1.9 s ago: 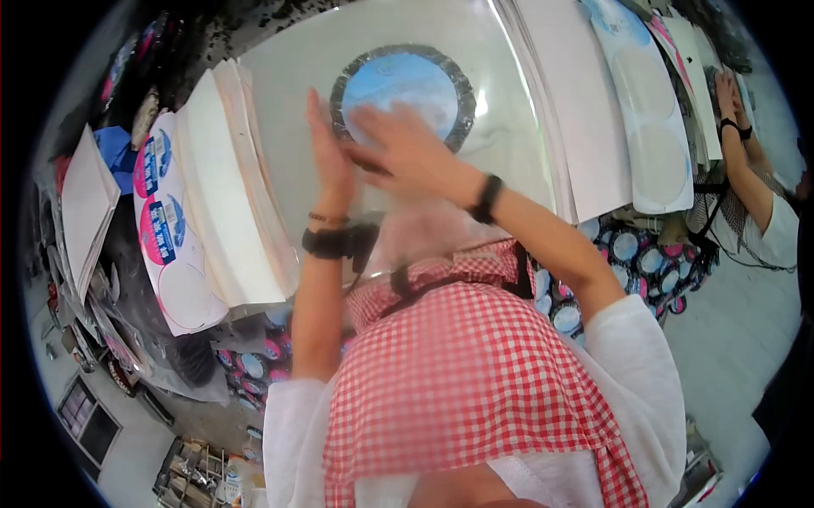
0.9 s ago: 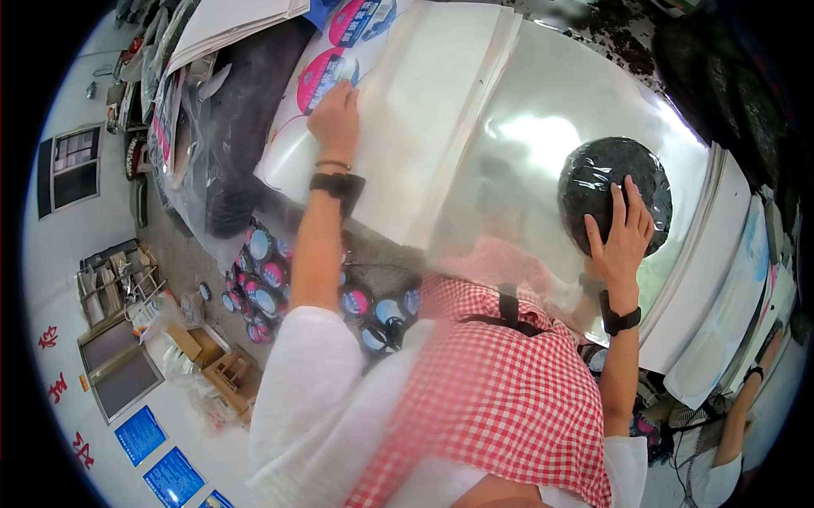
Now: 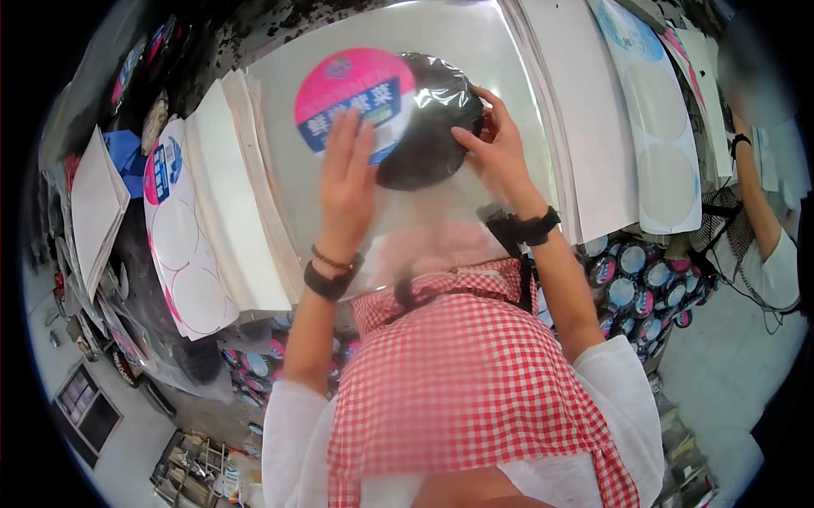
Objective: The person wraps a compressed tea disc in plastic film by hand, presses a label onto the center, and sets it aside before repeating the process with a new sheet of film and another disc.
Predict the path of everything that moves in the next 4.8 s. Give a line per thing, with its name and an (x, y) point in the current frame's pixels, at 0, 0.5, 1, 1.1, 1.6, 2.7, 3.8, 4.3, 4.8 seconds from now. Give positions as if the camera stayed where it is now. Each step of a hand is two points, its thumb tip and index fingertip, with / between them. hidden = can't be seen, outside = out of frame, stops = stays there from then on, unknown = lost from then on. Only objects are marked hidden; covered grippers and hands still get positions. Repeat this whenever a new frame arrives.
round pink and blue label: (355, 105) (412, 109) hidden hidden hidden hidden hidden hidden hidden
dark tea disc: hidden hidden hidden hidden outside (414, 142) (404, 140) (408, 122) (405, 116)
clear plastic film sheet: hidden hidden (409, 138) (409, 138) (409, 138) (409, 138) (408, 170) (411, 153) (406, 118)
left hand: (367, 157)/(370, 122) (416, 116)/(392, 79) (154, 415)/(94, 325) (157, 388)/(116, 268) (312, 154)/(342, 112) (368, 135)/(350, 119) (343, 194)/(333, 188) (420, 152)/(392, 123) (406, 149)/(387, 117)
right hand: (455, 132)/(473, 90) (470, 132)/(478, 91) outside outside outside (452, 127)/(470, 94) (423, 186)/(424, 173) (513, 206)/(524, 193) (413, 149)/(418, 116)

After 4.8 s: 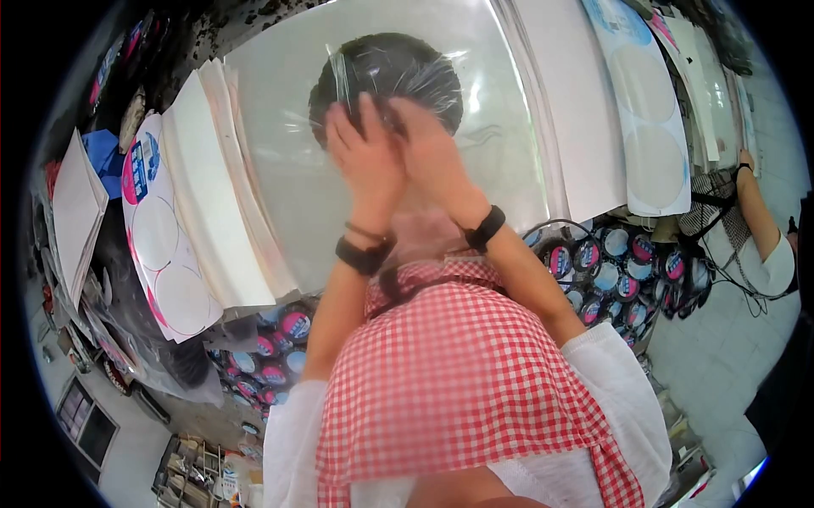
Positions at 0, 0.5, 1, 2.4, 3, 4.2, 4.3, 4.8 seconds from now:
clear plastic film sheet: (385, 102) (380, 86) (382, 90) (379, 117) (378, 118) (376, 118) (377, 117) (385, 106)
round blue label: (619, 23) (619, 23) (619, 23) (619, 23) (615, 17) (621, 15) (620, 9) (445, 34)
left hand: (387, 132)/(366, 99) (375, 116)/(373, 89) (382, 105)/(369, 88) (399, 96)/(395, 94) (397, 95)/(397, 93) (398, 96)/(397, 91) (396, 96)/(397, 88) (393, 96)/(368, 63)
right hand: (394, 132)/(399, 98) (392, 115)/(402, 87) (386, 101)/(383, 65) (574, 18)/(576, 12) (591, 24)/(597, 20) (602, 18)/(609, 12) (622, 13)/(631, 11) (477, 93)/(464, 56)

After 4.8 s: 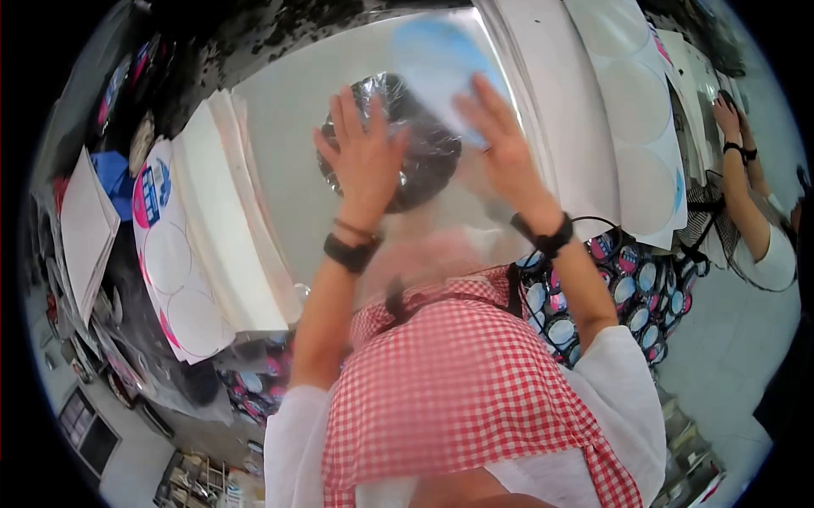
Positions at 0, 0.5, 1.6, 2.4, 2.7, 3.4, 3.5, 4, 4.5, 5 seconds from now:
dark tea disc: (389, 142) (382, 143) (398, 132) (393, 142) (407, 139) (400, 135) (398, 137) hidden hidden hidden
clear plastic film sheet: (389, 137) (382, 143) (398, 132) (393, 142) (407, 139) (400, 135) (398, 137) hidden hidden hidden
round blue label: (445, 76) (383, 135) (375, 146) hidden hidden hidden hidden hidden hidden hidden
round pink and blue label: (151, 193) (151, 193) (151, 193) (138, 211) (83, 363) (396, 133) (393, 134) hidden hidden hidden
dark tea disc: hidden hidden hidden hidden hidden hidden hidden outside (425, 79) (396, 164)
left hand: (397, 132)/(373, 100) (391, 141)/(384, 118) (355, 178)/(340, 153) (138, 206)/(137, 202) (113, 340)/(107, 340) (392, 131)/(377, 96) (339, 127)/(322, 104) (161, 412)/(107, 286) (310, 172)/(313, 151) (353, 162)/(328, 143)
right hand: (477, 130)/(464, 97) (406, 154)/(393, 117) (425, 146)/(450, 99) (398, 180)/(386, 133) (458, 153)/(484, 108) (454, 151)/(462, 110) (457, 150)/(466, 111) outside (456, 131)/(436, 102) (430, 160)/(459, 119)

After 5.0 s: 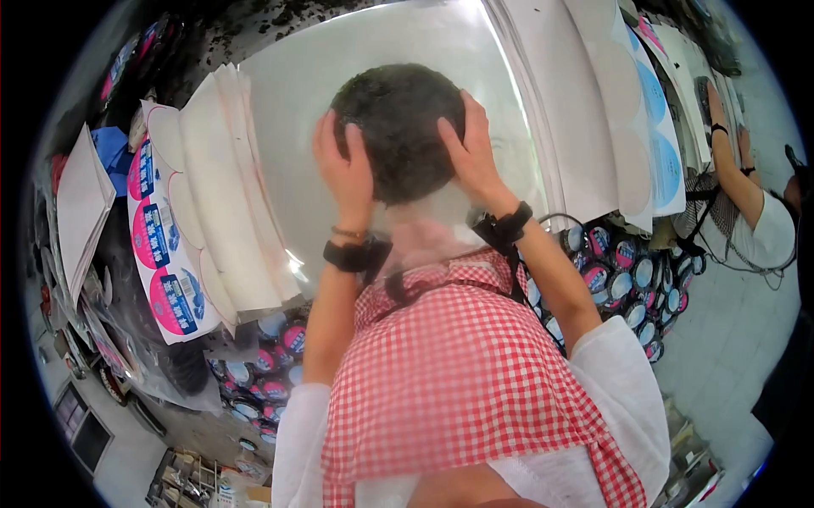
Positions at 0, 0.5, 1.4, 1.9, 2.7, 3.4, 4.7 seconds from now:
dark tea disc: (399, 133) (396, 135) (394, 130) (383, 114) stops
clear plastic film sheet: (398, 146) (398, 146) (395, 151) (387, 136) (413, 130) (386, 111) (388, 129)
left hand: (357, 129)/(332, 112) (344, 257)/(340, 244) (423, 162)/(382, 130) (393, 145)/(364, 120) (392, 145)/(367, 117) (394, 142)/(375, 113) (402, 116)/(369, 80)
right hand: (434, 130)/(462, 93) (395, 166)/(380, 135) (415, 149)/(418, 144) (419, 157)/(444, 116) (503, 262)/(509, 249) (397, 143)/(394, 111) (384, 133)/(378, 104)

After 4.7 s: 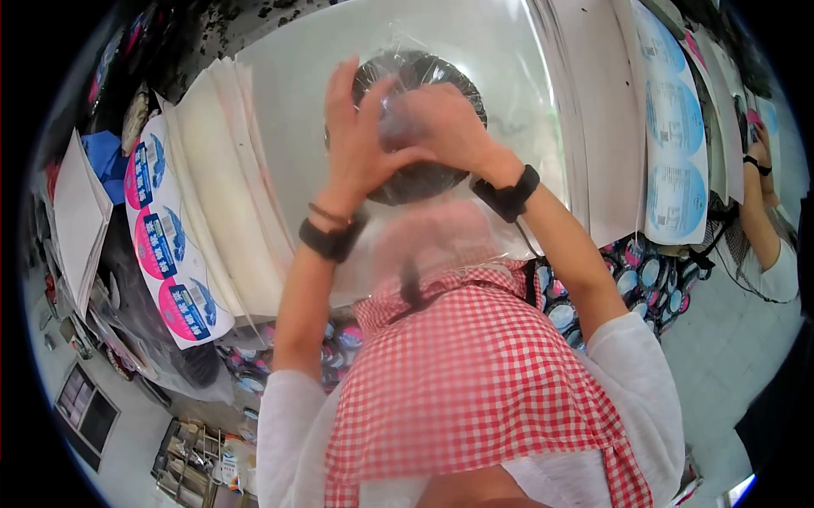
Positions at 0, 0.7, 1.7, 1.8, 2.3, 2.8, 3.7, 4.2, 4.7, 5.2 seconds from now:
clear plastic film sheet: (406, 117) (409, 114) (426, 126) (426, 125) (424, 126) (422, 126) (408, 130) (406, 130) (410, 138) (411, 117)
round blue label: (677, 199) (677, 199) (680, 199) (676, 197) (679, 197) (682, 201) (412, 125) (407, 126) (408, 136) hidden
left hand: (432, 135)/(394, 90) (404, 108)/(412, 77) (422, 115)/(425, 96) (421, 115)/(426, 95) (419, 114)/(426, 94) (419, 113)/(424, 95) (425, 139)/(397, 107) (347, 117)/(340, 84) (302, 153)/(304, 117) (229, 232)/(210, 230)
right hand: (407, 143)/(402, 111) (421, 136)/(430, 81) (654, 201)/(660, 201) (651, 202)/(656, 201) (652, 202)/(656, 200) (660, 209)/(666, 207) (450, 170)/(431, 132) (386, 119)/(381, 77) (362, 180)/(339, 148) (440, 187)/(431, 153)

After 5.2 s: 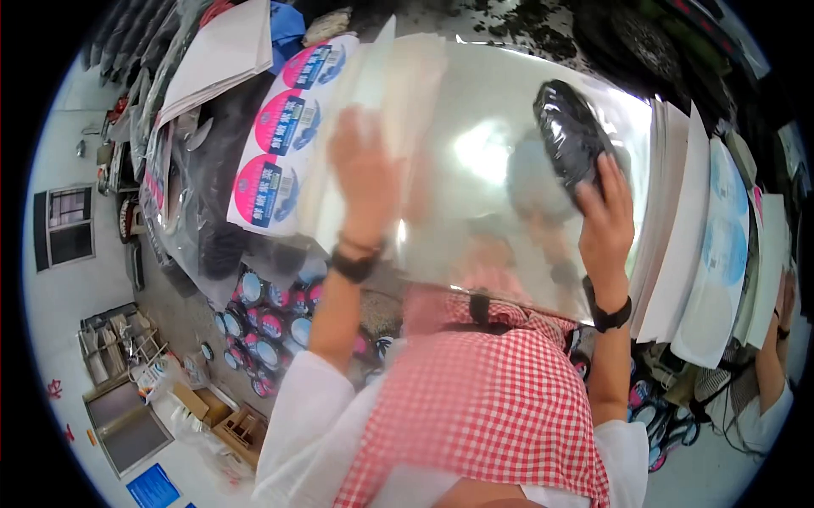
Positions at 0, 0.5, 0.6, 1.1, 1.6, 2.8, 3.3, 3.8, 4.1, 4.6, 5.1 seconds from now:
dark tea disc: (576, 146) (554, 173) (553, 173) (549, 173) (556, 175) (290, 126) hidden hidden hidden hidden hidden
clear plastic film sheet: (576, 146) (554, 173) (553, 173) (549, 173) (556, 175) (290, 126) hidden hidden hidden hidden hidden
round pink and blue label: (266, 190) (266, 190) (266, 190) (271, 191) (154, 236) (285, 130) hidden hidden hidden hidden hidden
dark tea disc: hidden hidden hidden hidden hidden (717, 79) (702, 80) (573, 187) (569, 179) (566, 186) (576, 182)
left hand: (393, 141)/(380, 128) (312, 201)/(306, 187) (291, 200)/(279, 188) (297, 200)/(291, 193) (184, 226)/(186, 219) (324, 117)/(338, 79) (481, 107)/(510, 100) (530, 157)/(511, 132) (491, 204)/(487, 190) (470, 240)/(473, 232) (560, 200)/(549, 157)
right hand: (568, 204)/(580, 172) (547, 193)/(564, 156) (547, 191)/(563, 154) (547, 190)/(563, 155) (594, 198)/(623, 174) (661, 107)/(670, 95) (710, 101)/(721, 116) (593, 213)/(616, 193) (535, 223)/(548, 191) (535, 228)/(539, 205) (581, 200)/(582, 181)

